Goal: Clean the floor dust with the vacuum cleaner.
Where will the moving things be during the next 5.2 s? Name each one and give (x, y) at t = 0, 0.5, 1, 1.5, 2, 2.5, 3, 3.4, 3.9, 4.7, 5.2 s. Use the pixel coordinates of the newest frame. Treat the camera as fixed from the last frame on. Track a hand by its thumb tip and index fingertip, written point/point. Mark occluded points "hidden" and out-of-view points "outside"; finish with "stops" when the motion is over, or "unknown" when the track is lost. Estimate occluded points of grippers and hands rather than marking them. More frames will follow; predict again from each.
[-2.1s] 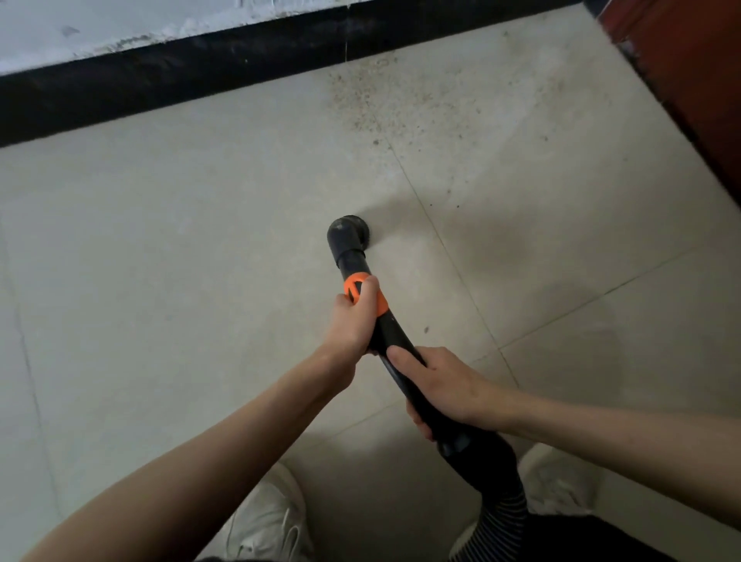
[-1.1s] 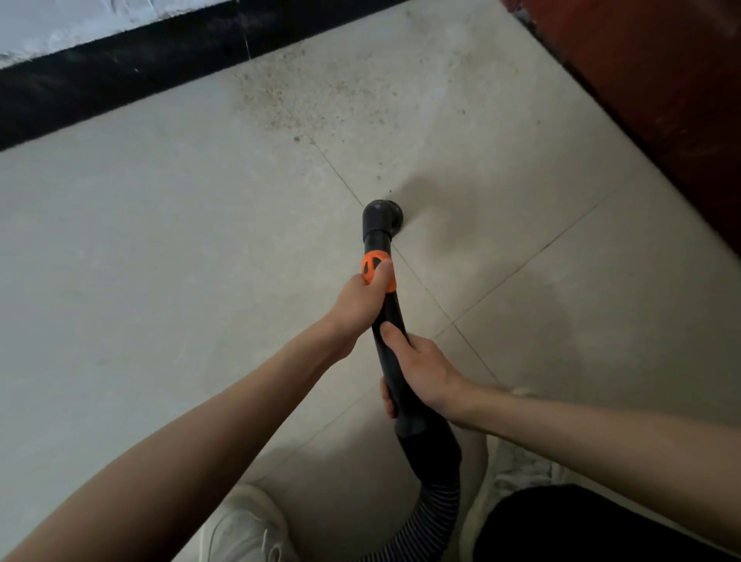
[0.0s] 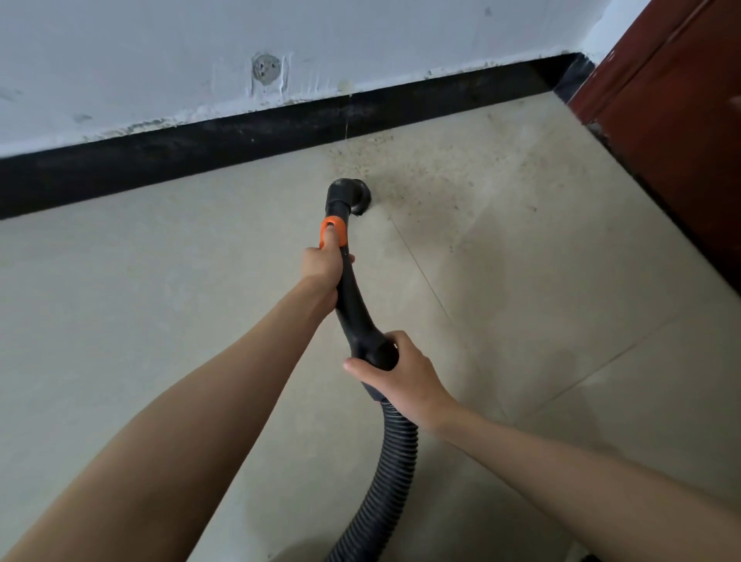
black vacuum wand with orange collar and ribbed hose: (348, 292) (346, 239) (373, 220) (407, 214) (425, 209) (457, 205) (459, 206) (401, 223) (432, 238) (495, 217) (477, 197)
left hand: (332, 224)/(343, 253) (337, 190)/(334, 218) (361, 188)/(354, 212) (396, 184)/(385, 208) (414, 177)/(395, 201) (444, 173)/(422, 196) (452, 170)/(429, 190) (390, 194)/(372, 213) (415, 204)/(394, 221) (489, 178)/(463, 194) (471, 157)/(443, 172)
right hand: (344, 360)/(367, 349) (351, 276)/(369, 285) (394, 257)/(398, 250) (435, 259)/(430, 253) (453, 245)/(450, 241) (480, 239)/(486, 231) (474, 240)/(478, 237) (433, 265)/(432, 256) (459, 271)/(465, 269) (505, 247)/(514, 254) (486, 220)/(493, 232)

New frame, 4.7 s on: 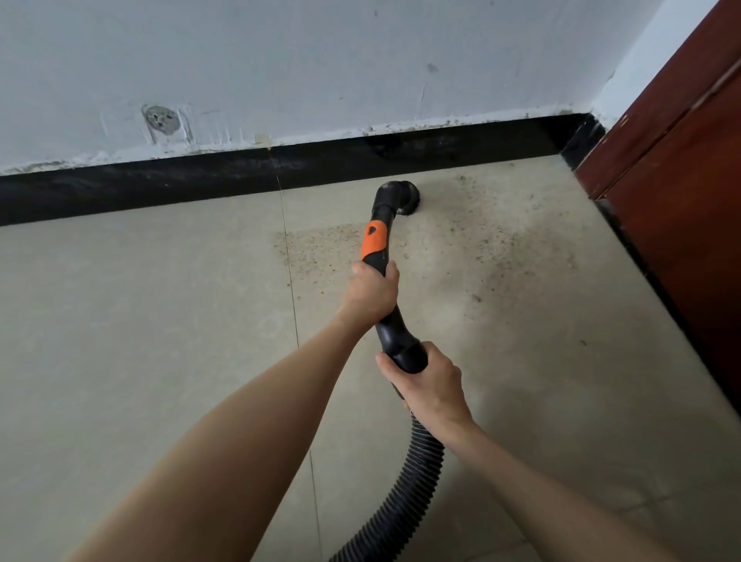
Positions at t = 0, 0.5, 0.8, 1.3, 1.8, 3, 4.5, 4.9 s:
black vacuum wand with orange collar and ribbed hose: (387, 311) (373, 281) (313, 290) (310, 302) (348, 316) (320, 347) (293, 330) (250, 368)
left hand: (391, 261)/(368, 273) (379, 232)/(355, 242) (315, 250)/(304, 260) (310, 247)/(307, 266) (352, 259)/(340, 278) (322, 285)/(308, 302) (301, 273)/(297, 292) (253, 309)/(251, 330)
right hand: (377, 354)/(398, 363) (361, 316)/(379, 328) (312, 339)/(334, 345) (302, 352)/(329, 362) (339, 360)/(352, 349) (305, 372)/(321, 392) (278, 347)/(291, 374) (227, 398)/(252, 429)

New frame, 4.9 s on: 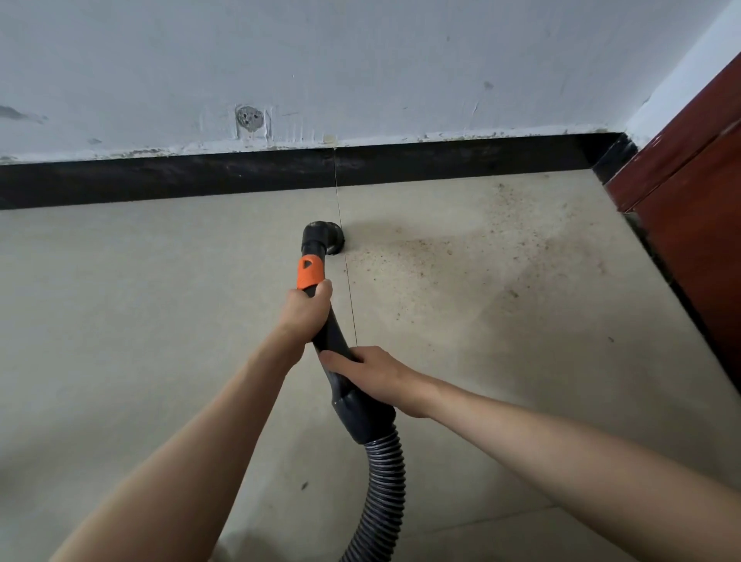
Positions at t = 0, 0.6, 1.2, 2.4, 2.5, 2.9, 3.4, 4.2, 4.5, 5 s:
black vacuum wand with orange collar and ribbed hose: (329, 334) (361, 340) (417, 332) (458, 297) (447, 292) (380, 280) (350, 317) (377, 376) (417, 362) (460, 349)
left hand: (329, 285)/(326, 303) (351, 285)/(356, 312) (416, 275)/(414, 302) (464, 246)/(450, 269) (452, 239)/(437, 262) (378, 235)/(376, 254) (343, 269)/(342, 288) (370, 316)/(363, 342) (410, 307)/(410, 340) (447, 302)/(453, 328)
right hand: (316, 354)/(334, 382) (351, 348)/(373, 385) (409, 333)/(418, 369) (451, 299)/(457, 329) (440, 293)/(447, 322) (372, 283)/(386, 317) (339, 322)/(357, 359) (367, 387)/(385, 424) (412, 368)/(420, 407) (467, 372)/(491, 407)

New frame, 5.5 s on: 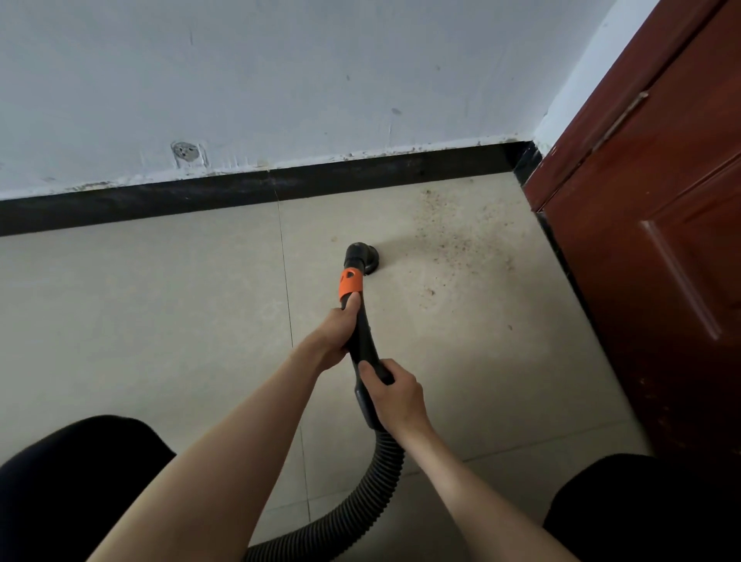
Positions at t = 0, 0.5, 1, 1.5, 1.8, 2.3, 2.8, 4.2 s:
black vacuum wand with orange collar and ribbed hose: (361, 336) (368, 340) (342, 388) (345, 407) (358, 423) (362, 446) (351, 414) (386, 355)
left hand: (358, 294)/(364, 319) (363, 307)/(368, 327) (341, 347)/(341, 368) (347, 374)/(346, 388) (361, 391)/(360, 402) (362, 403)/(363, 421) (351, 374)/(351, 392) (390, 322)/(386, 340)
right hand: (360, 361)/(362, 382) (374, 367)/(376, 388) (340, 419)/(343, 439) (335, 433)/(342, 459) (351, 449)/(354, 476) (350, 470)/(354, 503) (339, 435)/(346, 463) (377, 369)/(375, 390)

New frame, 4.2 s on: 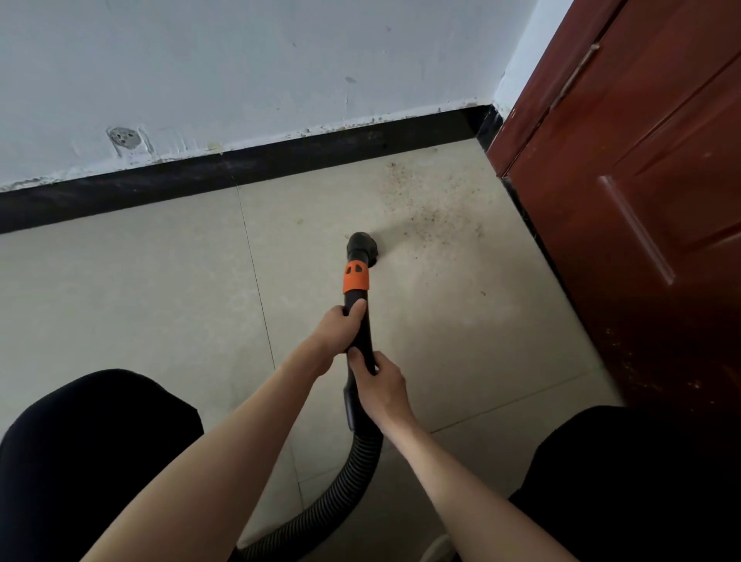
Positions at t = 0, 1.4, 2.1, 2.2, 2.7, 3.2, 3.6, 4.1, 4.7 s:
black vacuum wand with orange collar and ribbed hose: (361, 333) (394, 335) (460, 316) (454, 308) (384, 271) (373, 249) (383, 219) (406, 216) (445, 201)
left hand: (362, 299)/(361, 318) (395, 303)/(391, 321) (465, 285)/(455, 309) (456, 280)/(449, 304) (383, 249)/(381, 270) (373, 224)/(369, 244) (381, 198)/(380, 219) (402, 197)/(401, 217) (446, 179)/(441, 201)
right hand: (353, 347)/(352, 368) (387, 347)/(388, 371) (458, 319)/(451, 340) (450, 311)/(447, 334) (378, 276)/(378, 299) (362, 266)/(364, 282) (376, 240)/(379, 247) (405, 240)/(407, 239) (442, 220)/(442, 222)

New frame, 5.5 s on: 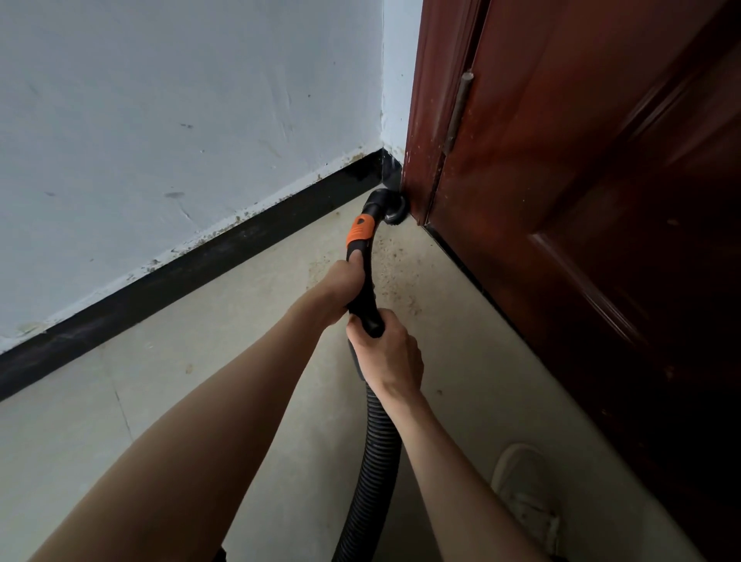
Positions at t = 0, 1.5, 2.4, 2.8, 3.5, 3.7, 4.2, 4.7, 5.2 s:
black vacuum wand with orange collar and ribbed hose: (362, 285) (366, 469) (365, 476) (311, 446) (307, 446) (287, 435) (277, 365) (296, 389) (338, 436)
left hand: (355, 253)/(366, 278) (376, 478)/(361, 466) (373, 499)/(358, 474) (320, 458)/(306, 443) (314, 454)/(303, 438) (294, 440)/(282, 428) (279, 365)/(272, 363) (298, 392)/(293, 385) (345, 444)/(339, 430)
right hand: (354, 312)/(361, 321) (399, 407)/(405, 425) (401, 413)/(404, 425) (341, 379)/(349, 390) (327, 375)/(323, 393) (304, 362)/(307, 378) (290, 306)/(303, 316) (310, 324)/(318, 340) (357, 371)/(357, 383)

